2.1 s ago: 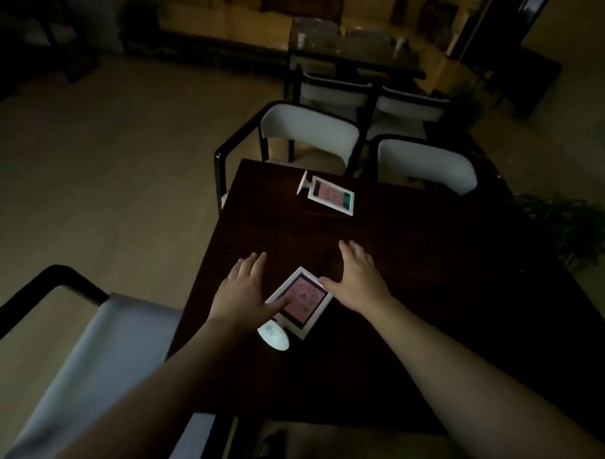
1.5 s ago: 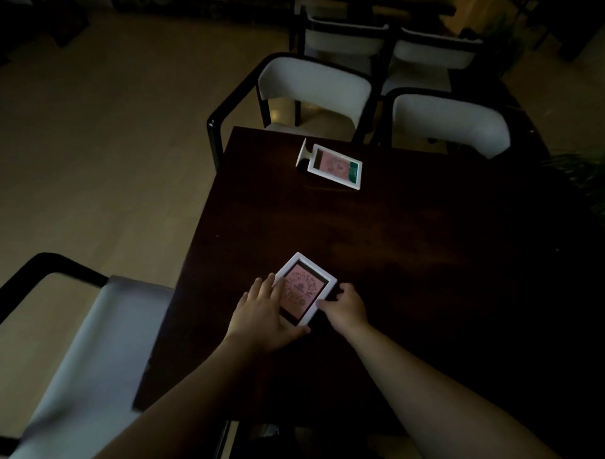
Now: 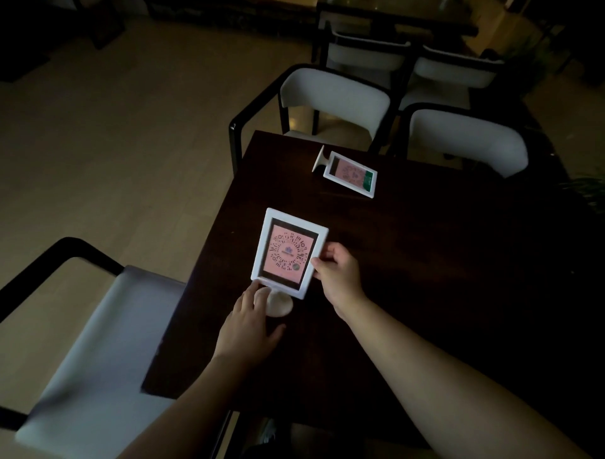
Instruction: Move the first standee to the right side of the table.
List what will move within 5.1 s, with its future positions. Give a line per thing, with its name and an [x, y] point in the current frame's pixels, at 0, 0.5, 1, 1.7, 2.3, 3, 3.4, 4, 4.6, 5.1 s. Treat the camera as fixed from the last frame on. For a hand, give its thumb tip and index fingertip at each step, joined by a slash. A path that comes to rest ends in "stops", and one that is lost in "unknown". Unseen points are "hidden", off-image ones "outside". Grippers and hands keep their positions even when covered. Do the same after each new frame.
white standee with pink QR card: [287, 259] [275, 281] [276, 283] [278, 283] [326, 291] [416, 326] [480, 350] [549, 352] [588, 333] outside
left hand: [285, 326]/[269, 287] [279, 338]/[263, 295] [277, 347]/[261, 300] [262, 337]/[263, 301] [302, 344]/[309, 308] [395, 383]/[399, 343] [464, 408]/[455, 366] [522, 398]/[514, 362] [558, 373]/[549, 343] [602, 355]/[589, 324]
right hand: [314, 261]/[315, 251] [304, 282]/[304, 273] [302, 322]/[304, 302] [276, 340]/[279, 306] [312, 348]/[320, 314] [403, 383]/[410, 349] [466, 408]/[469, 372] [526, 403]/[529, 372] [560, 380]/[560, 353] outside/[600, 332]

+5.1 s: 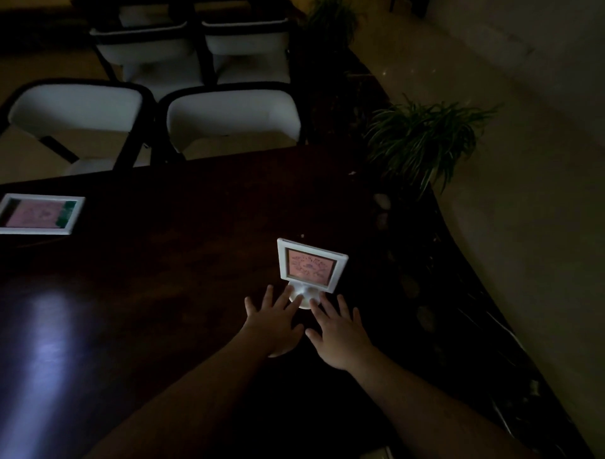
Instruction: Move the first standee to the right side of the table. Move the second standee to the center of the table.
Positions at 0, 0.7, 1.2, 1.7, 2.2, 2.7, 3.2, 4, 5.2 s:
white standee with pink QR card: [309, 272] [346, 234] [349, 231] stops
left hand: [303, 325]/[301, 292] [339, 286]/[335, 257] [343, 282]/[339, 254] [312, 308]/[300, 273] [202, 375]/[177, 325] outside outside outside outside
right hand: [306, 327]/[313, 296] [340, 286]/[345, 262] [343, 284]/[348, 258] [342, 295]/[347, 263] [228, 344]/[239, 296] outside outside outside/[16, 246] [45, 208]/[56, 212]

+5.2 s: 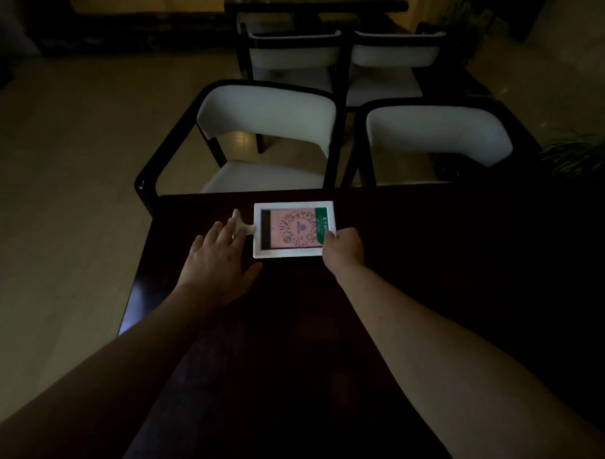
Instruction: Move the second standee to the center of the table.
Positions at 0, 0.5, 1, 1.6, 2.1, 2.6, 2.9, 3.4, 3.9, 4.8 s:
white standee with green-topped pink QR card: [290, 229] [261, 221] [243, 259] [254, 256] [256, 254] [256, 259] [267, 275] [314, 326] [412, 377] outside
left hand: [261, 263]/[242, 221] [249, 306]/[228, 265] [255, 348]/[235, 303] [259, 338]/[239, 294] [258, 337]/[246, 290] [255, 351]/[248, 299] [262, 374]/[255, 318] [299, 444]/[294, 370] outside/[404, 427] outside
right hand: [330, 231]/[334, 236] [303, 203]/[293, 197] [270, 239]/[257, 225] [288, 242]/[284, 237] [291, 324]/[286, 289] [267, 339]/[263, 302] [273, 362]/[271, 322] [313, 420]/[310, 374] outside/[417, 429] outside

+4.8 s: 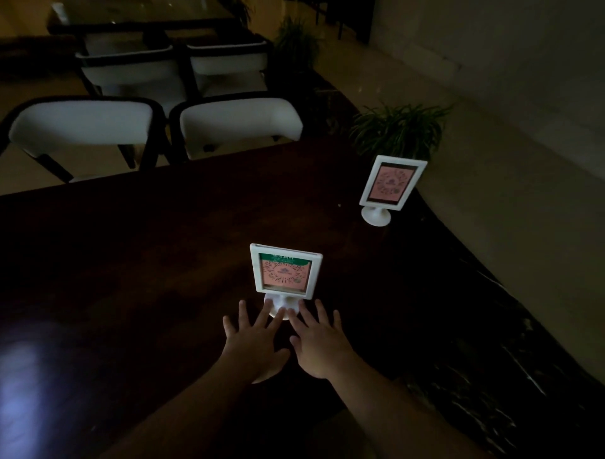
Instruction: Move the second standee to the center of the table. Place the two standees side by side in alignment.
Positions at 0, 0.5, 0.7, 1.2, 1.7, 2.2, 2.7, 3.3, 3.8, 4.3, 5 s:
white standee with green-topped pink QR card: [285, 276] [313, 243] [320, 232] [334, 210] [337, 204] [339, 199] [339, 198] [366, 181] [362, 188] [356, 189] [355, 193]
left hand: [290, 349]/[283, 305] [311, 301]/[306, 266] [318, 287]/[312, 254] [344, 260]/[331, 235] [355, 250]/[338, 228] [354, 245]/[339, 224] [352, 252]/[338, 222] [349, 180]/[325, 149] [353, 175]/[357, 158] [343, 174]/[349, 161] [343, 174]/[348, 166]
right hand: [291, 334]/[290, 304] [313, 292]/[313, 268] [317, 279]/[318, 258] [341, 252]/[337, 236] [352, 244]/[344, 227] [350, 242]/[345, 224] [353, 245]/[346, 224] [381, 184]/[371, 165] [399, 161]/[388, 150] [401, 161]/[389, 161] [398, 161]/[386, 161]

